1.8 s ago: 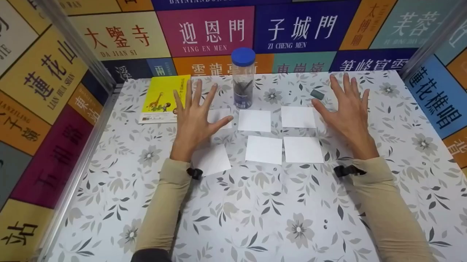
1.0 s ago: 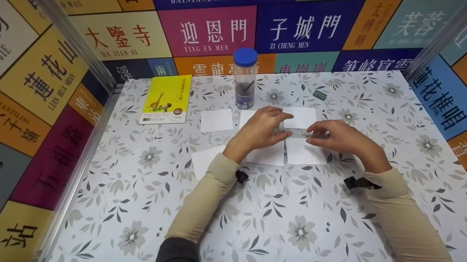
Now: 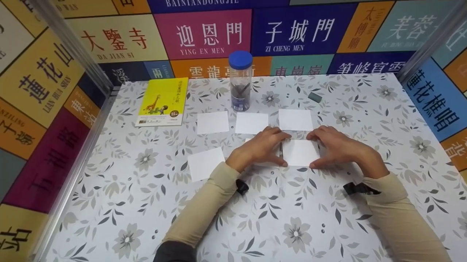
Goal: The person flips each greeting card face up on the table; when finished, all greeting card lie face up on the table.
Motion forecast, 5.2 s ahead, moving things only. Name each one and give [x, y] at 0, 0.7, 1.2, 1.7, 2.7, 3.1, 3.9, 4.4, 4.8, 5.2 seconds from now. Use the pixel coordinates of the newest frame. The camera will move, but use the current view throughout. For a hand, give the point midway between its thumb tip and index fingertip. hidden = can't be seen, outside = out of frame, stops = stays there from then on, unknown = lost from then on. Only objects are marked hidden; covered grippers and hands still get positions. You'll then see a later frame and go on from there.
white greeting card with red calligraphy 桃李满天下: [301, 153] [306, 149] [303, 135] [301, 121] [304, 147] [306, 149] [300, 148] stops
left hand: [293, 148] [296, 142] [305, 134] [295, 121] [294, 142] [291, 142] [255, 139] [253, 143] [253, 144] [254, 139]
right hand: [313, 149] [313, 135] [318, 117] [318, 118] [313, 138] [315, 144] [287, 137] [274, 148] [273, 148] [271, 139]

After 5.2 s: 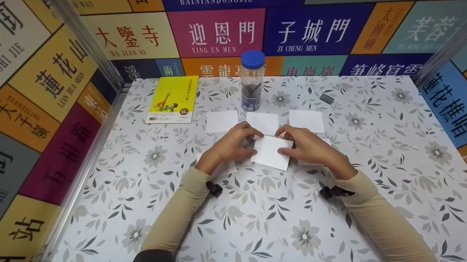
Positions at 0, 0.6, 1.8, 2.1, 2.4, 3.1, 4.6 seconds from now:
greeting card with pink carnations: [272, 152] [274, 144] [262, 144] [263, 151] [265, 152] [267, 151] [270, 148]
left hand: [264, 140] [279, 135] [262, 129] [267, 137] [263, 148] [263, 149] [216, 140]
right hand: [281, 140] [284, 124] [275, 146] [278, 150] [281, 150] [285, 150] [225, 157]

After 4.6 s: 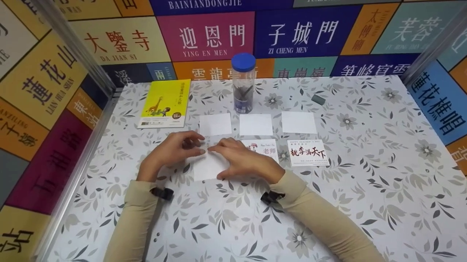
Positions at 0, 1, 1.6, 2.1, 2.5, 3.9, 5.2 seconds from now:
white greeting card with red calligraphy 师恩难忘: [209, 164] [214, 153] [212, 140] [199, 140] [199, 143] [211, 156] [212, 156]
left hand: [209, 144] [213, 150] [216, 141] [206, 137] [204, 141] [206, 153] [241, 138]
right hand: [218, 161] [223, 146] [219, 126] [213, 142] [212, 148] [225, 153] [286, 125]

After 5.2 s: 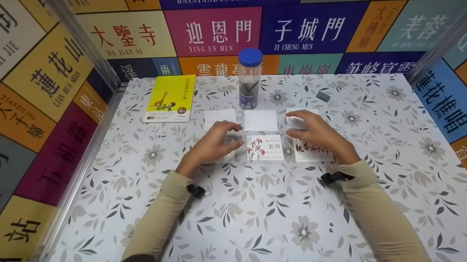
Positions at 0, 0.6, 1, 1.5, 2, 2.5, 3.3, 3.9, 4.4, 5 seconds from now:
white greeting card with red calligraphy 老师您辛苦了: [302, 119] [302, 119] [305, 119] [305, 117] [313, 109] [313, 102] [310, 116] stops
left hand: [246, 133] [294, 119] [297, 118] [297, 117] [305, 114] [315, 102] [300, 117] [306, 124] [261, 117] [250, 124]
right hand: [291, 121] [317, 118] [318, 118] [318, 116] [324, 101] [319, 95] [321, 112] [320, 116] [293, 117] [277, 116]

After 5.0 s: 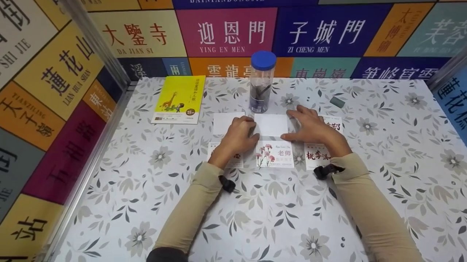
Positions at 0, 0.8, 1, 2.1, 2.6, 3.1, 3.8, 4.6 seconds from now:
left hand: [260, 129] [264, 123] [263, 121] [268, 116] [269, 135] [270, 133] [255, 121] [225, 119]
right hand: [289, 121] [289, 124] [288, 119] [285, 118] [284, 126] [283, 125] [268, 126] [238, 136]

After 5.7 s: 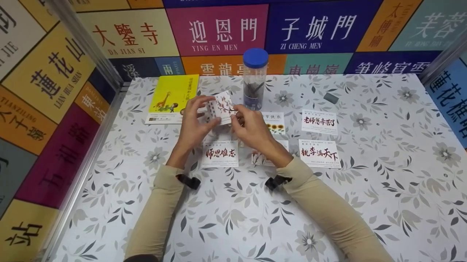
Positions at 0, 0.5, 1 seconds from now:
greeting card with red blossom branches: [220, 108] [226, 118] [223, 123]
left hand: [221, 105] [219, 115] [217, 121]
right hand: [234, 110] [242, 112] [241, 130]

